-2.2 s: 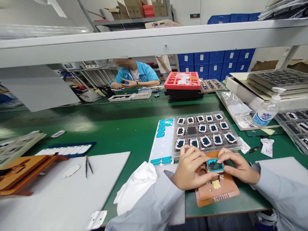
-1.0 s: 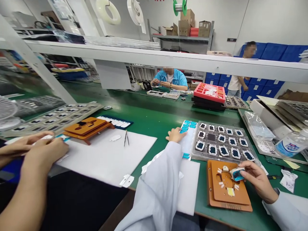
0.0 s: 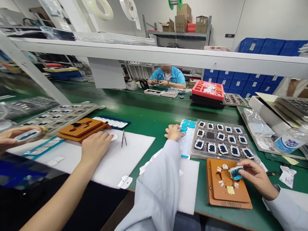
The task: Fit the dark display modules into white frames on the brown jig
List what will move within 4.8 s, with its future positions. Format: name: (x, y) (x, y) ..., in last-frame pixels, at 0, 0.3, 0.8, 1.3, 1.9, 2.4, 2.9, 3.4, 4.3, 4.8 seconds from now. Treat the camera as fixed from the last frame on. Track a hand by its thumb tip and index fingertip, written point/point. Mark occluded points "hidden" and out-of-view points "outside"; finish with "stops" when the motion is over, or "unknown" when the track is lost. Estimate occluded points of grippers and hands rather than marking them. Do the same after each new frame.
white watch frame: (237, 173) (237, 173) (240, 167) (240, 168) (240, 168) (240, 168) (239, 169) (240, 170) (210, 135) (210, 135)
left hand: (185, 135)/(181, 131) (195, 133)/(197, 127) (225, 175)/(225, 183) (226, 172)/(228, 176) (222, 170)/(234, 178) (221, 172)/(227, 180) (219, 176)/(222, 182) (225, 186)/(229, 181) (229, 190)/(227, 184) (230, 191)/(229, 185)
right hand: (239, 170)/(237, 166) (240, 169)/(238, 166) (244, 164)/(241, 162) (245, 164)/(241, 161) (244, 164)/(240, 161) (245, 164)/(241, 162) (244, 164)/(241, 162) (245, 166)/(241, 163) (214, 137)/(208, 135) (206, 135)/(200, 136)

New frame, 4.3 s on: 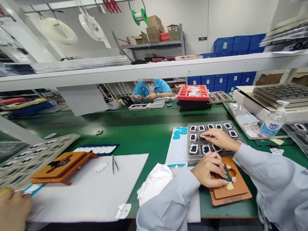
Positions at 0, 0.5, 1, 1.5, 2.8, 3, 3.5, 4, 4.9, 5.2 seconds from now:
white watch frame: (193, 137) (193, 137) (193, 137) (210, 140) (228, 168) (225, 171) stops
left hand: (229, 185)/(227, 179) (230, 186)/(228, 180) (230, 185)/(227, 180) (230, 185)/(227, 180) (230, 180)/(218, 164) (232, 184)/(220, 165) (233, 183)/(221, 165) stops
right hand: (206, 137)/(201, 137) (199, 137)/(193, 140) (194, 142)/(191, 141) (210, 135)/(207, 133) (233, 177)/(227, 164) (231, 182)/(224, 166) (231, 182)/(224, 168) (232, 181)/(227, 170) (230, 183)/(224, 166) (229, 184)/(223, 165)

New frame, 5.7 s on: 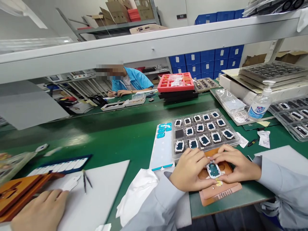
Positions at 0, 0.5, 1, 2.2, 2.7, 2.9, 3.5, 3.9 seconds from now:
white watch frame: (213, 169) (217, 169) (224, 168) (216, 165) (218, 165) stops
dark teal display piece: (213, 169) (218, 169) (224, 168) (217, 167) (218, 166) stops
left hand: (221, 183)/(210, 164) (216, 168)/(213, 159) (218, 173)/(223, 158) (218, 177)/(220, 172) (162, 134)/(156, 131) (163, 137)/(158, 132) (157, 132)/(154, 132) (158, 134)/(154, 134)
right hand: (218, 178)/(215, 165) (228, 183)/(218, 160) (233, 181)/(218, 157) (223, 171)/(224, 169) (224, 167)/(226, 166) stops

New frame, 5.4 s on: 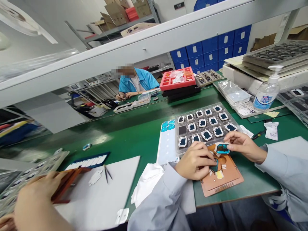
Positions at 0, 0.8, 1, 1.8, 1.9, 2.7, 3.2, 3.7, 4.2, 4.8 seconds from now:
white watch frame: (222, 148) (222, 148) (222, 148) (223, 147) (223, 147) (224, 143) (186, 131) (182, 129) stops
white watch frame: (199, 114) (199, 114) (199, 114) (199, 114) (199, 114) (199, 114) (199, 114) (199, 114) (198, 115) (221, 151)
dark teal display piece: (222, 149) (222, 148) (223, 149) (223, 148) (223, 148) (224, 143) (186, 131) (182, 129) stops
left hand: (208, 163)/(217, 166) (207, 165)/(215, 168) (207, 166)/(216, 168) (210, 171)/(218, 166) (211, 172)/(216, 169) (219, 179)/(220, 170) (219, 175)/(220, 169) (220, 177)/(219, 167) (220, 180)/(218, 169) (219, 180)/(217, 169)
right hand: (226, 147)/(224, 142) (226, 146)/(224, 141) (226, 146)/(225, 142) (227, 146)/(225, 142) (227, 145)/(225, 142) (227, 140)/(226, 139) (187, 131)/(185, 130) (191, 119)/(193, 119) (196, 115)/(197, 114) (218, 147)/(226, 145)

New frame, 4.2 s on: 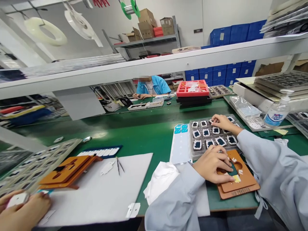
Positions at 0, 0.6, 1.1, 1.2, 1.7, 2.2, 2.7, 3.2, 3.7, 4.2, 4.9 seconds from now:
white watch frame: (212, 122) (238, 155) (240, 163) (240, 163) (238, 162) (231, 164) (231, 165) (231, 166) (233, 163) (241, 159) (247, 152)
dark teal display piece: (232, 169) (232, 168) (231, 167) (231, 167) (231, 167) (230, 165) (230, 166) (231, 167) (233, 164) (240, 159) (246, 152)
left hand: (235, 183)/(233, 173) (236, 183)/(234, 172) (236, 180)/(234, 171) (237, 179)/(234, 171) (236, 178)/(233, 172) (237, 174)/(226, 156) (238, 175)/(228, 158) (237, 176)/(226, 161) (244, 177)/(233, 156) (236, 163)/(232, 152) (187, 138)/(175, 135)
right hand: (210, 122)/(211, 121) (235, 151)/(242, 151) (249, 173)/(242, 160) (248, 172)/(242, 162) (244, 172)/(238, 161) (236, 174)/(232, 163) (237, 177)/(233, 165) (236, 176)/(235, 168) (238, 174)/(236, 161) (249, 166)/(237, 151) (257, 154)/(241, 147)

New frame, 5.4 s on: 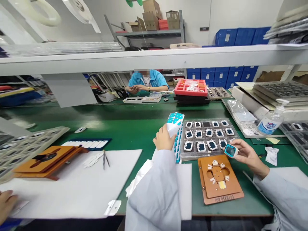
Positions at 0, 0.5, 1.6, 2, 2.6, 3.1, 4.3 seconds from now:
white watch frame: (231, 151) (209, 125) stops
white sheet of blue adhesive pieces: (172, 130) (187, 136) (194, 143) (195, 143) (195, 142) (196, 141) (197, 145)
dark teal display piece: (230, 151) hidden (207, 124) stops
dark teal display piece: hidden hidden (203, 145) (205, 146) (202, 144) (218, 163) (219, 177)
left hand: (175, 134)/(166, 125) (185, 140)/(187, 130) (190, 140)/(194, 139) (191, 140)/(195, 139) (190, 140)/(194, 138) (197, 144)/(196, 134) (199, 147)/(201, 144)
right hand: (235, 156)/(231, 146) (210, 125)/(210, 122) (202, 150)/(200, 142) (200, 152)/(199, 143) (203, 146)/(202, 144) (214, 161)/(211, 157) (216, 169)/(214, 170)

